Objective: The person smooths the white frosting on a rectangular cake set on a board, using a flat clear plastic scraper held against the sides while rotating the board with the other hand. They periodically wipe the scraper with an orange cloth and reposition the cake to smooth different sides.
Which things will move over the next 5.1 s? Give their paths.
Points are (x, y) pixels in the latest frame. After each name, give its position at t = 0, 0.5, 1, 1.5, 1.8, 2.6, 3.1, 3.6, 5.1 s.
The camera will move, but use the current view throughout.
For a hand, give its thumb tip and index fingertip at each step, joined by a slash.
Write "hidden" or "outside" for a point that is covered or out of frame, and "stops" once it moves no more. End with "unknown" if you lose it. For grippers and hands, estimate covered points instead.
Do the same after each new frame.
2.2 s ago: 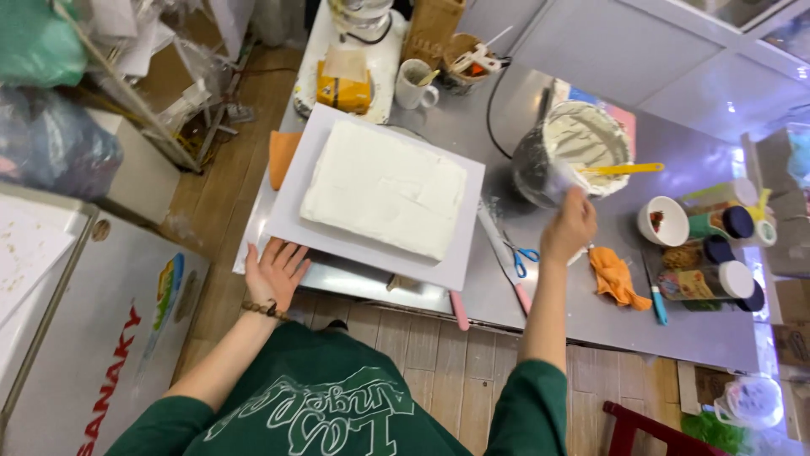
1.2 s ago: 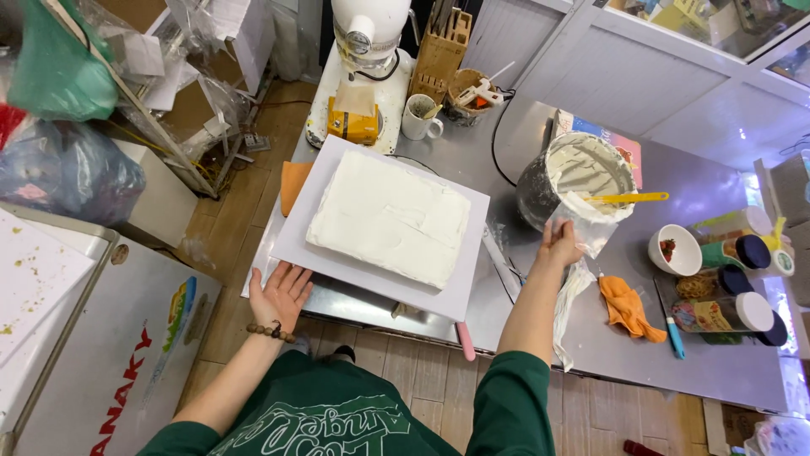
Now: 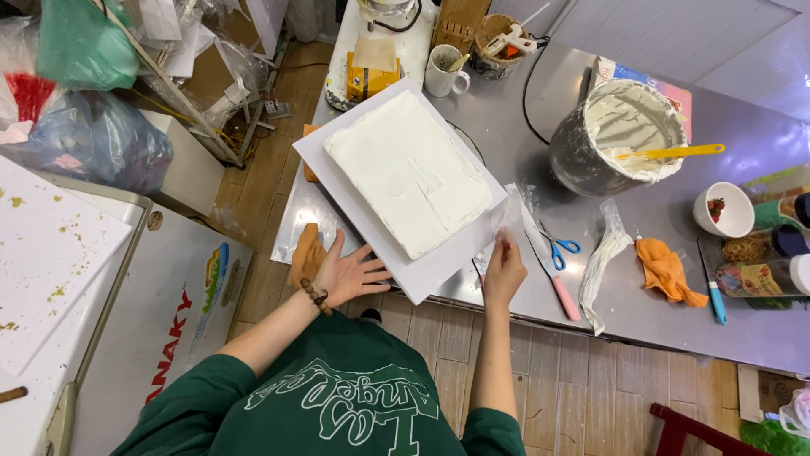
white frosted rectangular cake on board: (406, 174) (407, 172) (407, 169) (400, 165) (400, 164) (400, 165) (397, 165) (394, 159) (398, 156)
clear plastic scraper: (502, 215) (475, 228) (424, 262) (439, 268) (425, 257) (439, 244) (504, 220) (585, 142) (558, 209)
left hand: (337, 229)/(381, 242) (337, 228)/(383, 240) (339, 226)/(385, 237) (325, 228)/(367, 236) (319, 232)/(364, 237) (312, 233)/(359, 239) (285, 226)/(333, 228) (281, 219)/(326, 219) (274, 212)/(321, 210)
right hand: (499, 242)/(503, 232) (467, 250)/(469, 237) (428, 287)/(430, 271) (442, 277)/(445, 274) (424, 265)/(429, 262) (436, 252)/(441, 251) (502, 238)/(508, 238) (589, 172)/(597, 147) (555, 224)/(556, 223)

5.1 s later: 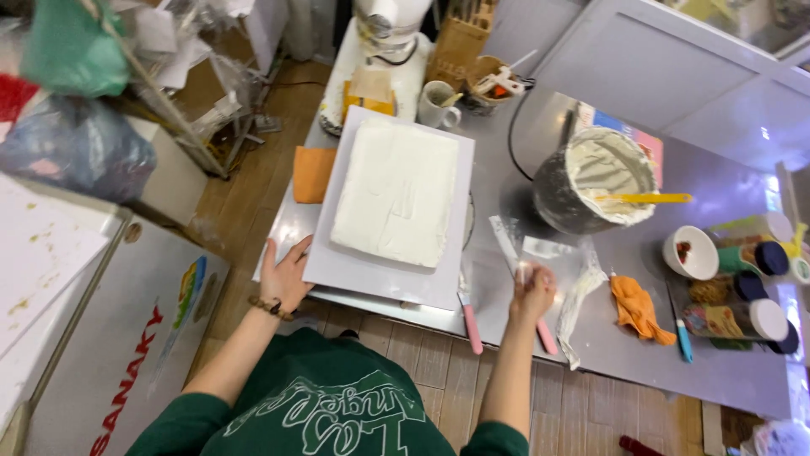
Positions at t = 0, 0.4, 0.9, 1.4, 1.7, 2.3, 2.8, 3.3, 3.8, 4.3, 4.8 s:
white frosted rectangular cake on board: (396, 193) (393, 196) (392, 205) (411, 215) (415, 216) (391, 203) (386, 194) (400, 186) (395, 190) (397, 188) (401, 185)
clear plastic scraper: (547, 255) (526, 243) (493, 205) (550, 265) (518, 334) (499, 292) (520, 270) (414, 274) (391, 265) (405, 254) (450, 232)
left hand: (267, 239)/(313, 238) (263, 241)/(304, 238) (300, 257)/(331, 268) (305, 239)/(325, 260) (309, 234)/(330, 251) (294, 254)/(333, 261) (263, 276)/(310, 261) (301, 276)/(342, 271) (291, 280)/(339, 270) (291, 278)/(337, 270) (278, 270)/(324, 261)
right hand: (543, 269)/(544, 268) (541, 265)/(547, 253) (501, 227)/(504, 207) (568, 281)/(582, 272) (534, 349)/(549, 346) (507, 294)/(519, 286) (545, 289)/(544, 287) (422, 279)/(423, 272) (401, 271)/(404, 267) (408, 261)/(414, 258) (451, 241)/(456, 240)

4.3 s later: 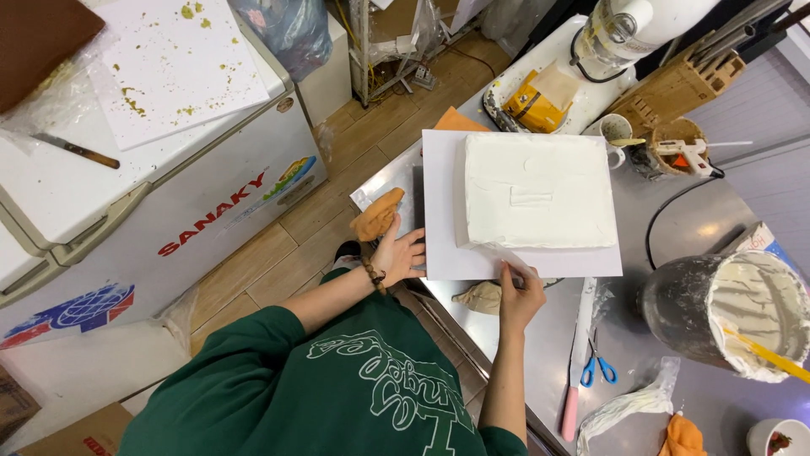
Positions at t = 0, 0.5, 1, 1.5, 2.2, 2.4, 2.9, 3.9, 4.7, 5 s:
clear plastic scraper: (505, 256) (562, 264) (661, 338) (506, 266) (545, 265) (611, 290) (626, 257) (510, 314) (565, 356) (565, 356)
pink-handled offset icing spatula: (523, 340) (523, 340) (523, 340) (523, 340) (523, 340) (523, 340) (523, 340) (523, 340) (521, 323) (569, 366)
left hand: (394, 213)/(431, 230) (388, 199)/(425, 216) (395, 185)/(425, 200) (401, 205)/(428, 222) (399, 211)/(431, 228) (402, 214)/(434, 233) (410, 222)/(443, 250) (417, 229)/(451, 259) (407, 214)/(433, 234) (385, 182)/(418, 201)
right hand: (505, 264)/(511, 265) (555, 272)/(561, 274) (636, 362)/(649, 361) (508, 281)/(513, 275) (540, 278)/(545, 274) (584, 306)/(589, 305) (601, 272)/(608, 271) (499, 327)/(513, 321) (498, 345)/(529, 328) (548, 398)/(570, 390)

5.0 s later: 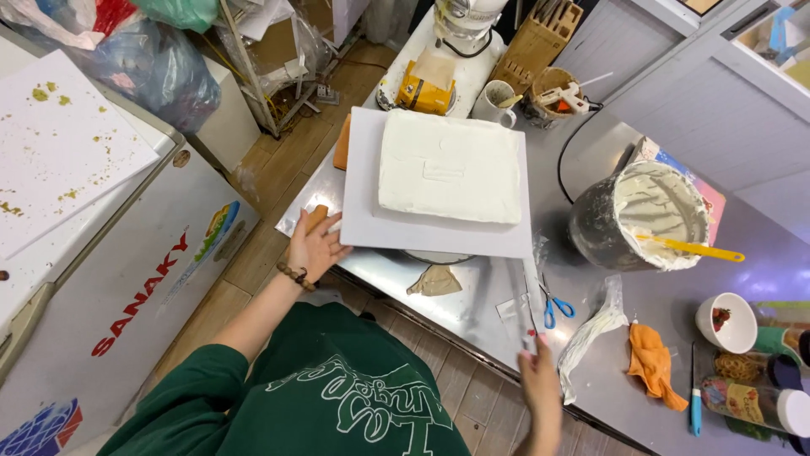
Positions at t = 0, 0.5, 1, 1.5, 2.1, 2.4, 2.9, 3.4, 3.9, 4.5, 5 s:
pink-handled offset icing spatula: (526, 317) (545, 260) (514, 244) (462, 229) (510, 211) (487, 207) (492, 226) (538, 224) (514, 216) (645, 236) (589, 290)
left hand: (300, 208)/(343, 216) (324, 210)/(338, 210) (339, 233)/(345, 228) (340, 234)/(348, 228) (344, 238)/(351, 232) (345, 241)/(354, 234) (344, 238)/(350, 231) (332, 201)/(335, 192) (330, 198)/(335, 189) (333, 198)/(338, 187) (328, 161)/(327, 156)
right hand: (522, 353)/(539, 338) (525, 306)/(541, 289) (506, 289)/(516, 275) (464, 276)/(471, 262) (511, 249)/(518, 238) (490, 248)/(496, 237) (494, 252)/(497, 237) (538, 258)/(542, 245) (519, 249)/(523, 237) (606, 268)/(622, 257) (544, 336)/(564, 324)

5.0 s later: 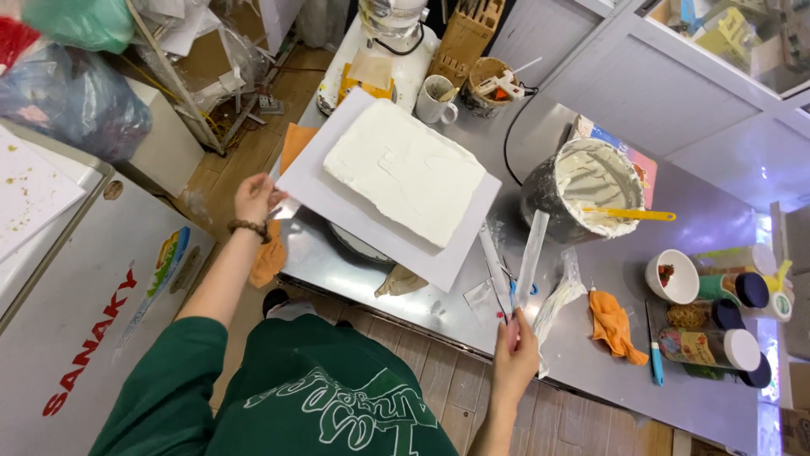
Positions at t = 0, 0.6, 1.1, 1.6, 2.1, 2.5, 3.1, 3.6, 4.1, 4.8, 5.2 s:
white frosted rectangular cake on board: (402, 174) (420, 187) (413, 186) (417, 185) stops
pink-handled offset icing spatula: (526, 276) (495, 258) (481, 256) (422, 264) (563, 254) (492, 258) (437, 241) (594, 216) (514, 257) (441, 241) (562, 214)
left hand: (273, 178)/(272, 173) (364, 284)/(369, 281) (368, 285)/(375, 286) (370, 284)/(376, 286) (371, 285)/(377, 287) (357, 281)/(359, 269) (356, 281)/(359, 268) (352, 278)/(356, 265) (358, 282)/(360, 267) (359, 286)/(364, 274) (358, 284)/(362, 273)
right hand: (504, 325)/(521, 311) (493, 303)/(501, 289) (482, 299)/(489, 284) (437, 309)/(433, 290) (535, 285)/(550, 272) (490, 306)/(496, 288) (446, 287)/(448, 270) (569, 252)/(582, 243) (503, 306)/(512, 288) (450, 288)/(451, 271) (541, 253)/(555, 240)

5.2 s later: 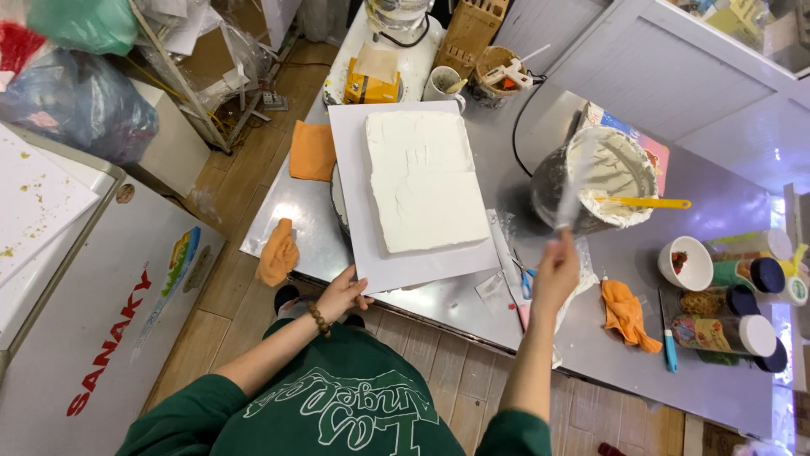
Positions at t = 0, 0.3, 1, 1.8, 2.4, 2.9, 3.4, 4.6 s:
white frosted rectangular cake on board: (424, 181) (426, 179) (420, 188) (419, 190) (413, 188) (415, 193) (417, 190) (408, 191)
pink-handled offset icing spatula: (571, 203) (581, 241) (490, 229) (518, 225) (548, 270) (498, 230) (430, 238) (502, 232)
left hand: (366, 279)/(369, 268) (361, 275)/(364, 263) (327, 255)/(335, 251) (312, 237)/(317, 229) (305, 253)/(352, 254) (302, 247)/(345, 248) (305, 245)/(350, 247) (282, 235)/(329, 240)
right hand: (550, 242)/(565, 228) (546, 275)/(563, 261) (495, 272)/(500, 255) (515, 257)/(513, 248) (525, 305)/(538, 293) (495, 273)/(499, 257) (459, 283)/(454, 267) (501, 276)/(507, 261)

